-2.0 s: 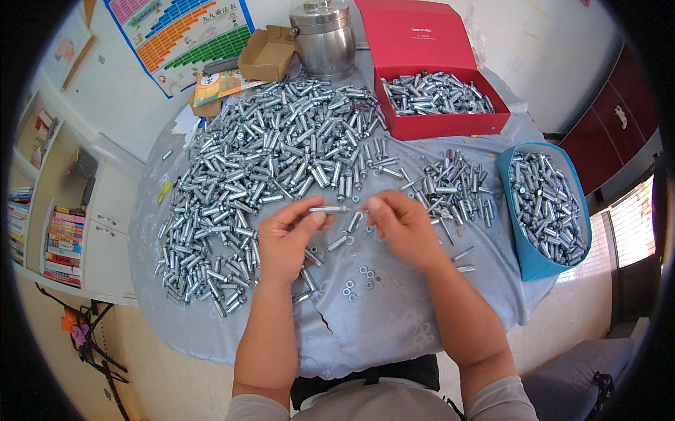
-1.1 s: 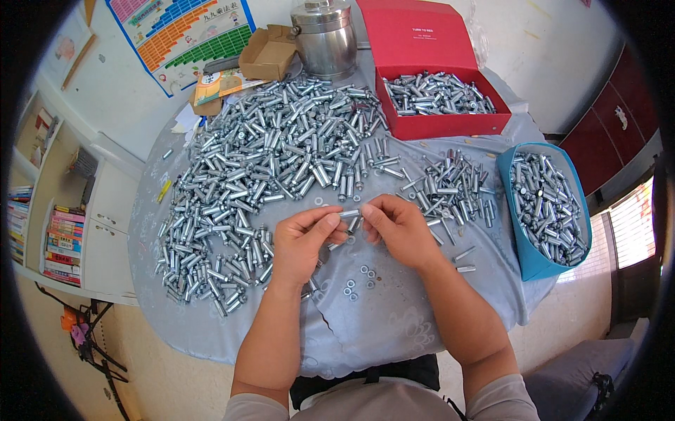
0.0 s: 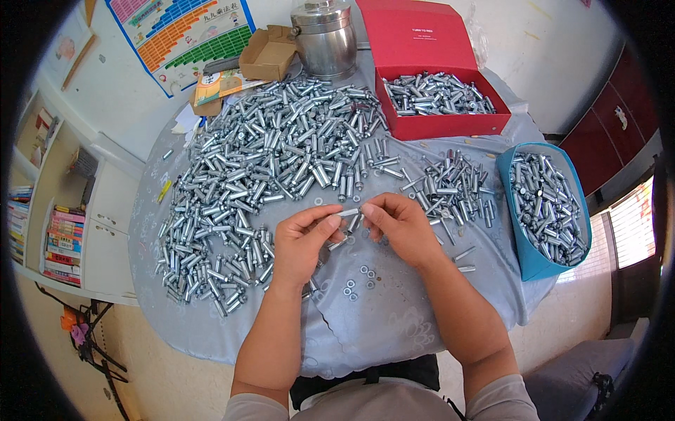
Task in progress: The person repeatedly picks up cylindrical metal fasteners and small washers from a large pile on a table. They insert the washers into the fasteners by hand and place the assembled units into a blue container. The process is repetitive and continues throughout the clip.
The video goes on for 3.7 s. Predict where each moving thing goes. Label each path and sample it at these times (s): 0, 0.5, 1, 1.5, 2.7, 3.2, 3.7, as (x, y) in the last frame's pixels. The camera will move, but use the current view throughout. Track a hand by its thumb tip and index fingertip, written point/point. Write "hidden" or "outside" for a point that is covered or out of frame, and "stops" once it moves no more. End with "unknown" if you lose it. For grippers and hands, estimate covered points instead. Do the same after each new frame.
silver expansion bolt: (347, 213) (348, 213) (349, 211) (349, 218) (453, 162) hidden hidden
left hand: (335, 219)/(338, 208) (333, 218)/(338, 209) (330, 213)/(335, 211) (342, 221)/(344, 212) (285, 222)/(276, 211) (287, 229)/(280, 223) (294, 221)/(286, 214)
right hand: (366, 212)/(361, 203) (367, 209)/(364, 209) (366, 217)/(363, 205) (364, 213)/(360, 217) (454, 167)/(458, 159) (440, 172)/(446, 159) (419, 180)/(422, 170)

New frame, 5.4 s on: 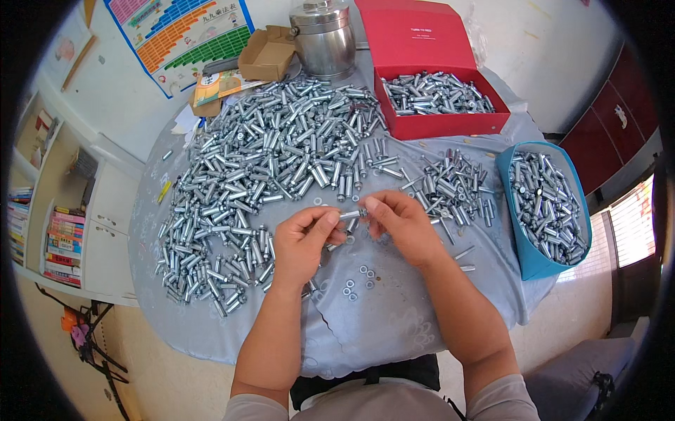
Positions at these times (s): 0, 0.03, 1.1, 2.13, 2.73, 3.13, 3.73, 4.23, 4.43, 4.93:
silver expansion bolt: (350, 215) (350, 215) (347, 215) (347, 213) (355, 215) (348, 206) (432, 156) hidden hidden hidden
silver expansion bolt: hidden hidden hidden hidden (306, 186) (306, 186) (306, 186) (306, 186) (308, 189) (341, 213)
right hand: (368, 211)/(362, 205) (367, 213)/(361, 207) (365, 214)/(360, 207) (366, 213)/(362, 211) (371, 203)/(367, 210) (390, 194)/(381, 199) (447, 168)/(446, 165) (450, 170)/(453, 162) (439, 172)/(444, 163) (364, 219)/(362, 208)

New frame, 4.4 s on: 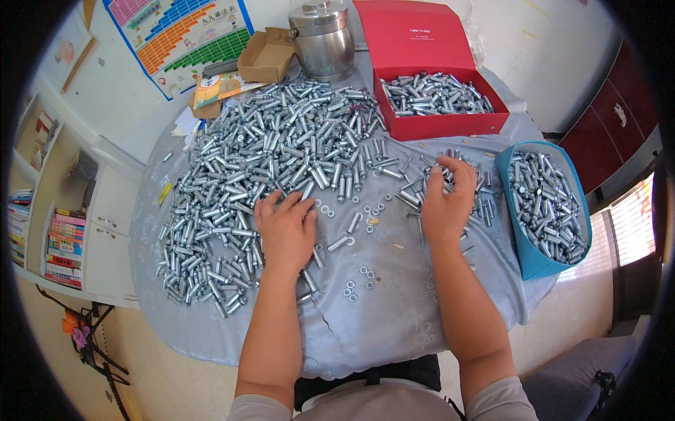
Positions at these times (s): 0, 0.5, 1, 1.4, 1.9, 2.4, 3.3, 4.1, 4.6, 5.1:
silver expansion bolt: (307, 191) (340, 214) (340, 220) (347, 227) (350, 216) (348, 216) (350, 213) (346, 214) stops
left hand: (311, 215)/(309, 203) (334, 221)/(326, 208) (344, 228)/(336, 201) (351, 234)/(344, 216) (337, 220)/(340, 213) (335, 217)/(339, 212) (337, 218)/(341, 213) (332, 214)/(338, 207) (332, 216)/(335, 204) (322, 209)/(327, 214)
right hand: (438, 172)/(442, 163) (363, 220)/(361, 209) (365, 215)/(366, 211) (363, 220)/(364, 218) (367, 213)/(363, 217) (364, 217)/(361, 212) (364, 212)/(360, 211) (365, 218)/(361, 208) stops

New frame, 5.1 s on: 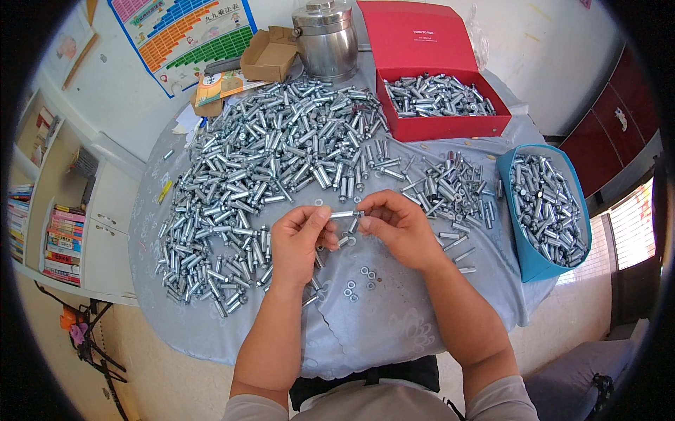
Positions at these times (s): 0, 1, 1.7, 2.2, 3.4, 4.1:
silver expansion bolt: (344, 215) (356, 215) (383, 199) hidden hidden hidden
silver expansion bolt: (343, 188) (343, 188) (343, 188) (343, 188) (350, 214) (344, 219)
left hand: (324, 209)/(328, 214) (340, 220)/(342, 213) (336, 220)/(335, 210) (346, 227)/(349, 199) (340, 222)/(338, 208) (346, 224)/(346, 207)
right hand: (365, 220)/(361, 208) (370, 205)/(365, 207) (385, 193)/(378, 198) (441, 173)/(444, 163) (363, 226)/(361, 212) (364, 217)/(361, 213)

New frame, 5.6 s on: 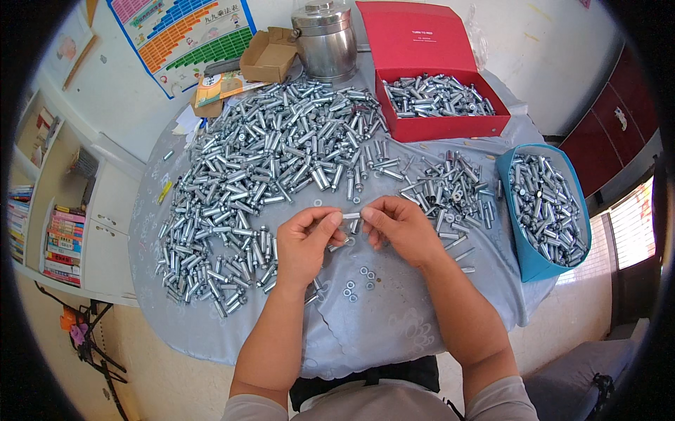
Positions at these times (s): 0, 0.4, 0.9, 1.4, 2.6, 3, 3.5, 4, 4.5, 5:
silver expansion bolt: (351, 216) (352, 215) (354, 217) (362, 207) hidden hidden hidden hidden hidden hidden
silver expansion bolt: hidden hidden hidden hidden (294, 251) (308, 239) (312, 227) (320, 225) stops
left hand: (335, 216)/(338, 211) (342, 222)/(344, 213) (337, 222)/(338, 215) (338, 221)/(337, 212) (286, 259)/(284, 248) (304, 249)/(303, 238) (310, 239)/(311, 226) (309, 236)/(312, 222) (302, 232)/(310, 226) (308, 234)/(315, 226)
right hand: (366, 217)/(363, 213) (367, 213)/(364, 214) (373, 210)/(370, 210) (381, 198)/(375, 203) (391, 192)/(394, 183) (340, 235)/(343, 235) (338, 216)/(340, 232) (338, 215)/(338, 233) (336, 227)/(332, 225) (336, 228)/(332, 220)

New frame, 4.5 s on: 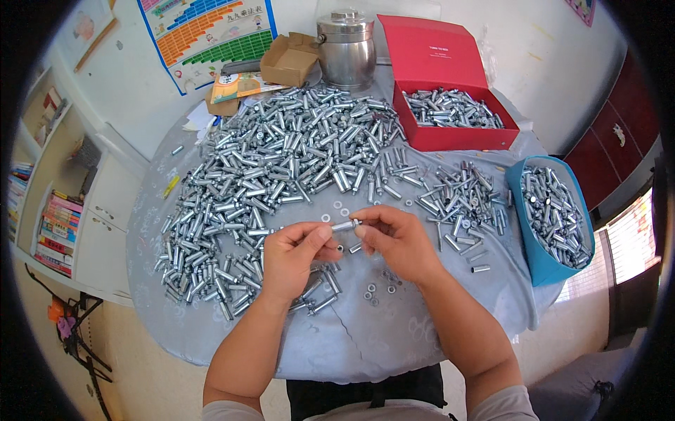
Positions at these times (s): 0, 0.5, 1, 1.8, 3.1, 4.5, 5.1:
silver expansion bolt: (344, 226) (344, 229) (343, 228) (344, 229) (344, 233) (462, 174) hidden
silver expansion bolt: hidden hidden hidden hidden hidden (333, 250) (324, 226)
left hand: (323, 231)/(330, 227) (330, 234)/(336, 227) (328, 233)/(333, 225) (326, 231)/(332, 225) (335, 240)/(339, 226) (320, 255)/(326, 240) (326, 239)/(327, 221)
right hand: (359, 227)/(355, 226) (359, 229)/(354, 221) (358, 227)/(355, 221) (361, 226)/(356, 228) (360, 227)/(356, 228) (458, 181)/(464, 170) (395, 202)/(395, 193)

